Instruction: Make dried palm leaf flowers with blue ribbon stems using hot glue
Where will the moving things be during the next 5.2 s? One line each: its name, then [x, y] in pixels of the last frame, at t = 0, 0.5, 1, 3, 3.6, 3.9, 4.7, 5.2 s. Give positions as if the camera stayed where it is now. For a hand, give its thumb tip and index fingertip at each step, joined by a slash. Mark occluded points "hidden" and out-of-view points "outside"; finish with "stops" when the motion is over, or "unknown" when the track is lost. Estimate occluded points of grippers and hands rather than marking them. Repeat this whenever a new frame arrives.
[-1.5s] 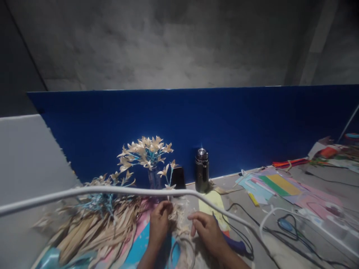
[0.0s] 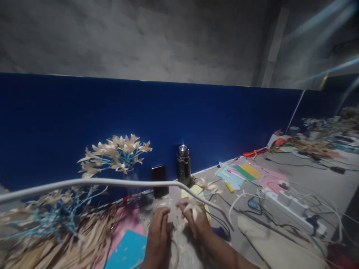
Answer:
palm leaf flower sprig with blue stems: [202, 197] [187, 170] [186, 171] hidden [174, 185] stops
single palm leaf flower on a thin stem: hidden hidden hidden hidden hidden hidden [195, 175] [212, 152]
left hand: [167, 215]/[171, 213] [163, 213]/[163, 221] [165, 214]/[165, 222] [162, 213]/[162, 224] [160, 211]/[161, 214] [166, 209]/[166, 212] unknown
right hand: [178, 203]/[177, 208] [178, 188]/[179, 192] [179, 188]/[176, 190] unknown

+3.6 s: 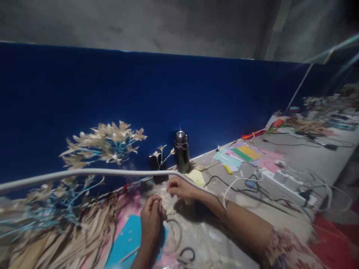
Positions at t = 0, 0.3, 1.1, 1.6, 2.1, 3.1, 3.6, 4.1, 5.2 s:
single palm leaf flower on a thin stem: hidden hidden [194, 160] [210, 137] [214, 132] [224, 125] [241, 122] [274, 111] [153, 178]
right hand: [172, 194]/[169, 196] [187, 220]/[191, 228] [196, 155]/[197, 151] [213, 141]/[211, 141] [208, 135]/[209, 134] [217, 126]/[219, 129] [230, 120]/[233, 123] [264, 114]/[265, 115] [173, 192]/[178, 204]

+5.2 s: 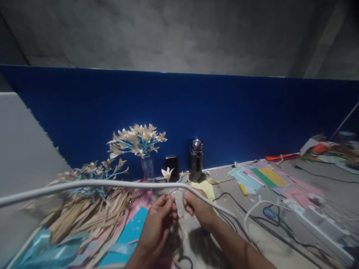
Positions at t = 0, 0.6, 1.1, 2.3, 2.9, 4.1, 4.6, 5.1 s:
single palm leaf flower on a thin stem: [167, 175] [157, 178] [146, 189] hidden [141, 230] [158, 242] stops
black-handled scissors: [179, 262] [179, 262] [179, 262] [179, 262] [179, 262] [181, 266] outside outside
left hand: [176, 201]/[172, 202] [166, 206]/[163, 208] [155, 216]/[152, 217] [163, 221]/[159, 226] [148, 258]/[142, 266] [93, 250]/[98, 252] unknown
right hand: [182, 192]/[185, 205] [169, 199]/[176, 217] outside [161, 252]/[159, 255] [193, 247]/[195, 260] outside outside outside

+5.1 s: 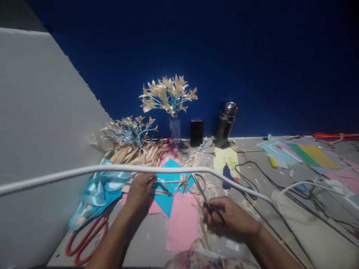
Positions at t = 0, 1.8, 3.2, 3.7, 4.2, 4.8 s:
black-handled scissors: [207, 203] [140, 201] [201, 212] [220, 223] [226, 221] [226, 221]
short piece of light blue ribbon: hidden [127, 211] [155, 200] [177, 195] [192, 184] [191, 184]
left hand: [155, 179]/[157, 182] [138, 192]/[137, 195] [155, 185]/[152, 185] [179, 179]/[175, 179] unknown
right hand: [206, 221]/[207, 218] [143, 192]/[144, 209] [215, 222]/[214, 220] [231, 224]/[226, 219] [198, 195]/[198, 200] [205, 187]/[202, 187]

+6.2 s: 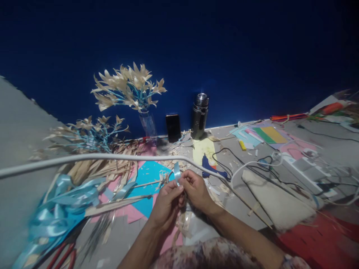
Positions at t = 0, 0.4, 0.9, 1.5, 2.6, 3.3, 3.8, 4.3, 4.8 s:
single palm leaf flower on a thin stem: [164, 178] [164, 178] [152, 171] hidden hidden hidden [168, 170] hidden hidden
short piece of light blue ribbon: [177, 173] [191, 175] [191, 178] [180, 183] [176, 175] [175, 175] [185, 185] [183, 162] [193, 148]
left hand: [186, 187]/[183, 188] [156, 190]/[151, 199] [153, 187]/[150, 196] [177, 180]/[174, 179] [182, 180]/[175, 182] [181, 178]/[176, 180] [186, 185]/[180, 186] [186, 162]/[177, 165] [193, 147]/[188, 150]
right hand: [178, 178]/[181, 182] [190, 173]/[194, 177] [191, 182]/[195, 184] [185, 191]/[185, 192] [185, 185]/[182, 189] [182, 192]/[180, 188] [187, 186]/[182, 187] [211, 171]/[212, 167] [211, 171]/[213, 165]

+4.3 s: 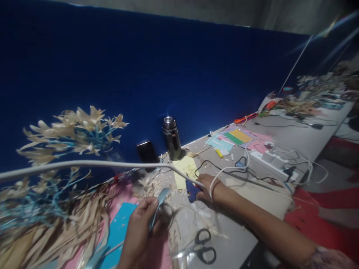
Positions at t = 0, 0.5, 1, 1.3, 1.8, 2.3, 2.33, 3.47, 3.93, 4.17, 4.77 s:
short piece of light blue ribbon: [161, 200] [173, 175] [175, 175] [179, 181] [179, 183] [179, 184] [179, 183] [178, 181] [178, 183] [175, 176] [170, 167]
dark blue hot glue gun: [194, 190] [193, 187] [204, 164] [197, 173] [192, 179] [193, 177] [193, 177] [195, 173] [191, 180] [197, 171] [189, 191]
left hand: [163, 200]/[156, 205] [172, 174]/[168, 179] [172, 175]/[168, 181] [173, 181]/[172, 184] [173, 184]/[173, 187] [172, 185]/[172, 188] [172, 185]/[172, 188] [172, 183]/[172, 187] [173, 183]/[173, 186] [169, 175]/[168, 180] [171, 165]/[166, 174]
right hand: [198, 194]/[198, 189] [198, 194]/[198, 186] [203, 168]/[197, 170] [194, 177]/[198, 182] [190, 185]/[195, 189] [191, 183]/[196, 187] [191, 184]/[195, 187] [194, 179]/[195, 182] [191, 184]/[196, 187] [195, 176]/[196, 179] [179, 169]/[180, 173]

